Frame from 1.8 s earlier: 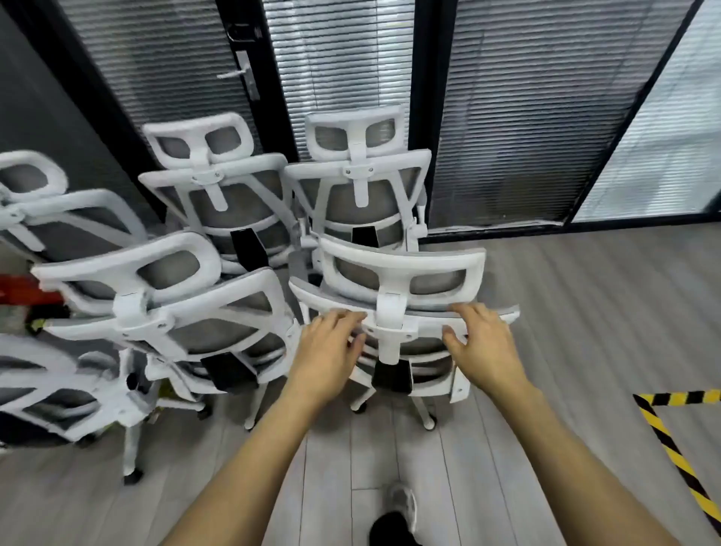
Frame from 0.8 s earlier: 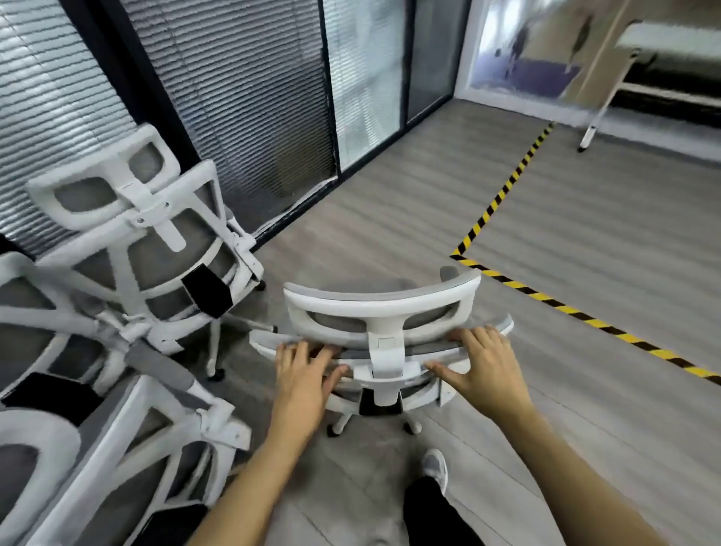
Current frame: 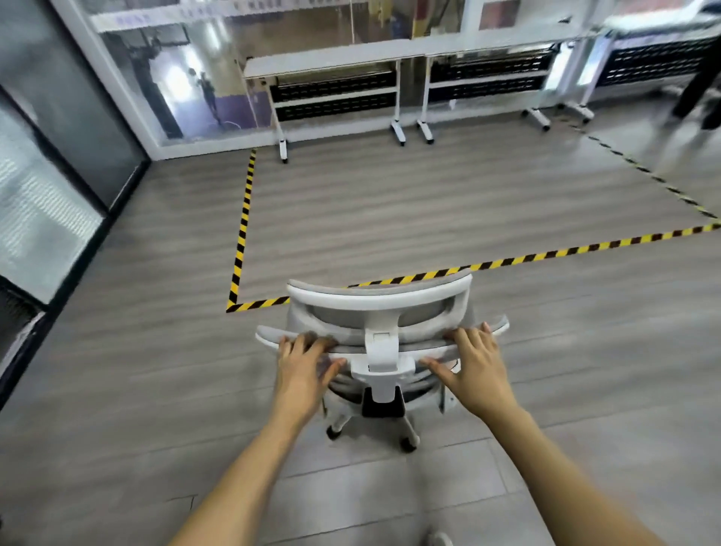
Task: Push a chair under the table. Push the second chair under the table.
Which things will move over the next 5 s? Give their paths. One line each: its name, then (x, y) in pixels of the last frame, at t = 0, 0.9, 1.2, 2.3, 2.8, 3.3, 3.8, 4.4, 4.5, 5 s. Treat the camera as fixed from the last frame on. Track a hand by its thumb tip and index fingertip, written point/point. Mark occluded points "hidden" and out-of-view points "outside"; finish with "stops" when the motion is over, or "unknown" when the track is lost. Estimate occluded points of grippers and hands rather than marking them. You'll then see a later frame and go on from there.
white mesh office chair: (383, 362) (591, 164) (626, 118) (626, 32) (627, 9) (617, 2) outside outside outside hidden
left hand: (342, 357)/(335, 343) (563, 165)/(551, 162) (588, 126)/(581, 127) (601, 40)/(592, 43) (600, 24)/(592, 26) (595, 15)/(590, 14) (602, 13)/(596, 11) outside outside (666, 13)/(656, 12)
right hand: (426, 357)/(446, 341) (623, 177)/(634, 180) (647, 137)/(658, 136) (639, 45)/(642, 50) (633, 24)/(636, 25) (628, 11)/(630, 15) (637, 7)/(636, 6) outside outside (645, 15)/(636, 11)

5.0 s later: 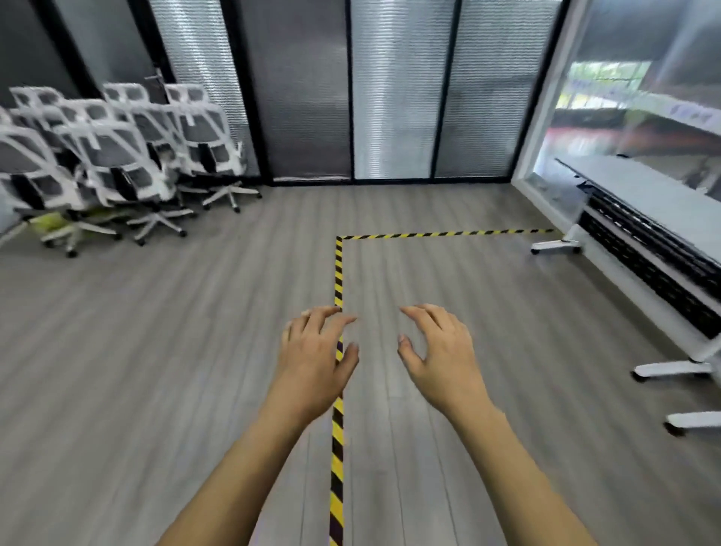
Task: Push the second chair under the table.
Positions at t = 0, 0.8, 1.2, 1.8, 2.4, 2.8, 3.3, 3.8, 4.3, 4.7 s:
white mesh office chair: (118, 163) (118, 163) (118, 163) (118, 163) (118, 163) (118, 163) (122, 162) (120, 168) (134, 175) (154, 187)
left hand: (353, 341)/(352, 316) (142, 206)/(141, 199) (89, 174)/(87, 169) (81, 131)/(81, 128) (57, 108)/(58, 108) (67, 105)/(68, 106) (78, 120)/(79, 120) (72, 127)/(74, 128) (88, 129)/(93, 131) (111, 137)/(119, 139)
right hand: (402, 337)/(404, 309) (170, 202)/(166, 191) (117, 167)/(112, 159) (106, 127)/(104, 121) (83, 107)/(81, 103) (93, 106)/(93, 103) (102, 119)/(114, 123) (86, 125)/(99, 127) (91, 134)/(101, 137) (105, 145)/(111, 149)

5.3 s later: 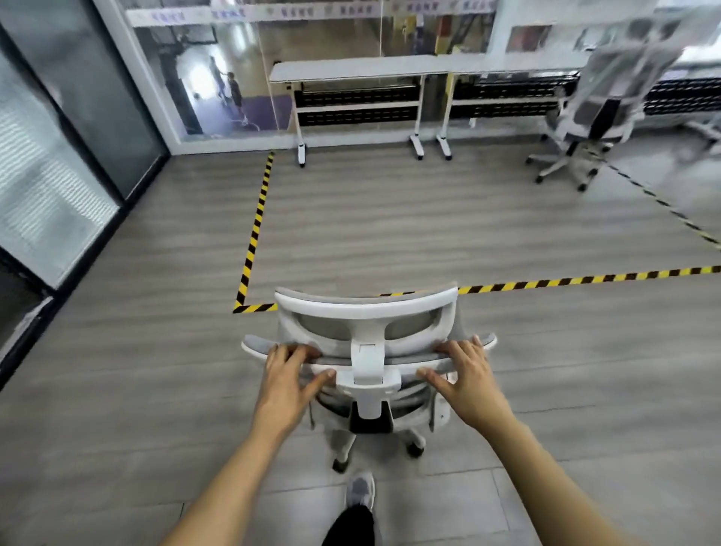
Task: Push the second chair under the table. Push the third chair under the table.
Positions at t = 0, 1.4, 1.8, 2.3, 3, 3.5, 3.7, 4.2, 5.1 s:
white mesh office chair: (370, 377) (482, 157) (491, 128) (498, 104) (493, 96) (463, 154) stops
left hand: (335, 363)/(324, 352) (479, 105)/(475, 102) (491, 77)/(486, 76) (500, 58)/(496, 57) (493, 58)/(491, 51) (504, 45)/(502, 42) (506, 38)/(499, 40) (508, 59)/(496, 57) (523, 194)/(518, 198)
right hand: (424, 364)/(437, 348) (520, 105)/(529, 105) (526, 79)/(533, 81) (530, 58)/(535, 62) (528, 53)/(530, 51) (518, 41)/(515, 40) (508, 39)/(503, 36) (497, 56)/(486, 52) (483, 197)/(474, 199)

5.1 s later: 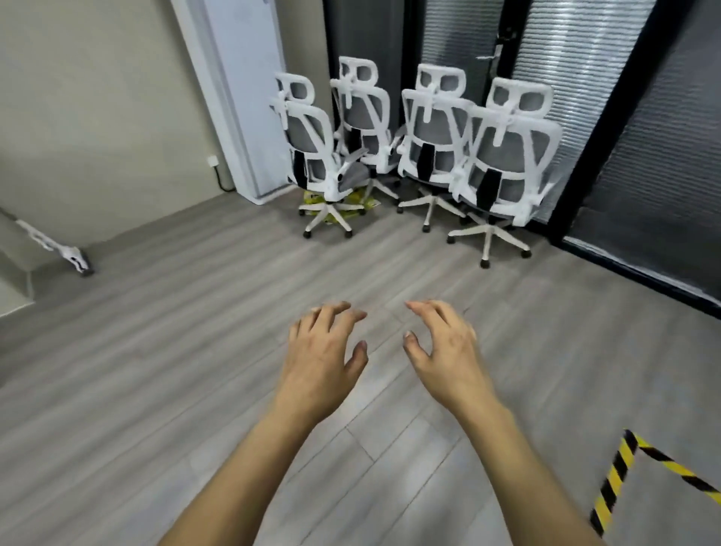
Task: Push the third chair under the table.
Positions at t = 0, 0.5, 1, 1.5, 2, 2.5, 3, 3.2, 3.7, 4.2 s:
white mesh office chair: (312, 152) (312, 152) (312, 152) (312, 152) (312, 149) (317, 163) (309, 174) (313, 181) (334, 211) (365, 262)
left hand: (364, 338)/(364, 310) (280, 185)/(278, 173) (277, 122)/(278, 116) (256, 96)/(258, 96) (269, 89)/(272, 88) (279, 94)/(282, 97) (271, 102)/(276, 105) (277, 106)/(283, 109) (306, 128)/(313, 129) (347, 160)/(357, 164)
right hand: (407, 331)/(407, 300) (308, 178)/(305, 164) (298, 120)/(296, 112) (278, 95)/(277, 91) (293, 90)/(296, 88) (295, 98)/(305, 103) (276, 105)/(285, 111) (275, 112)/(281, 116) (288, 134)/(289, 141) (319, 174)/(317, 187)

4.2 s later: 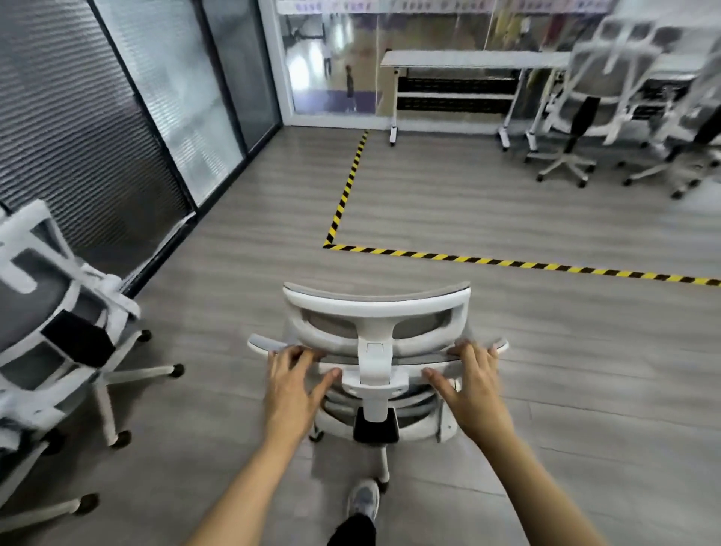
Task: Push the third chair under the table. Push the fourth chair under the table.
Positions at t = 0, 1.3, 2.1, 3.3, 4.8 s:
white mesh office chair: (376, 383) (455, 166) (471, 113) (464, 86) hidden
left hand: (336, 368)/(325, 356) (452, 100)/(448, 100) (472, 57)/(469, 57) (469, 38)/(467, 35) (395, 78)/(387, 80)
right hand: (428, 369)/(448, 360) (492, 105)/(498, 106) (502, 57)/(506, 59) (491, 35)/(490, 34) (383, 72)/(373, 72)

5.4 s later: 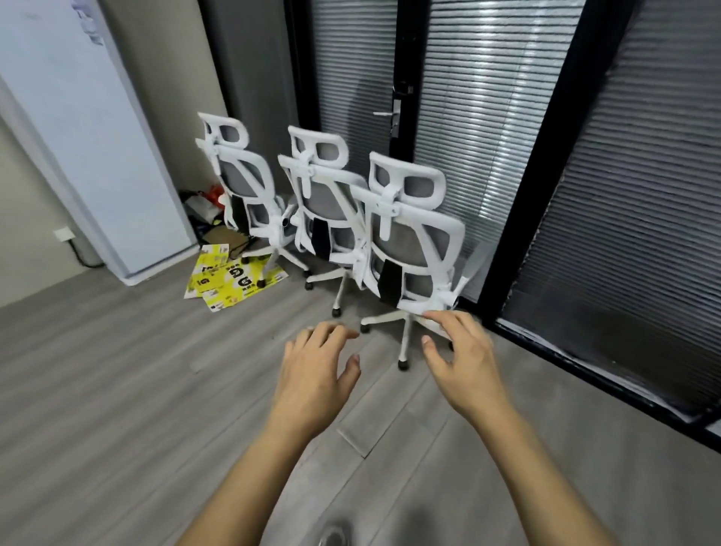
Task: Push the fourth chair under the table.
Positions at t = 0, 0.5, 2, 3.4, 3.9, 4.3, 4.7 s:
white mesh office chair: (406, 250) (406, 250) (375, 304) outside hidden hidden hidden
left hand: (357, 355)/(357, 337) (364, 216)/(368, 208) (338, 223)/(349, 229) unknown
right hand: (425, 339)/(423, 315) (411, 216)/(413, 204) (338, 242)/(349, 261) unknown

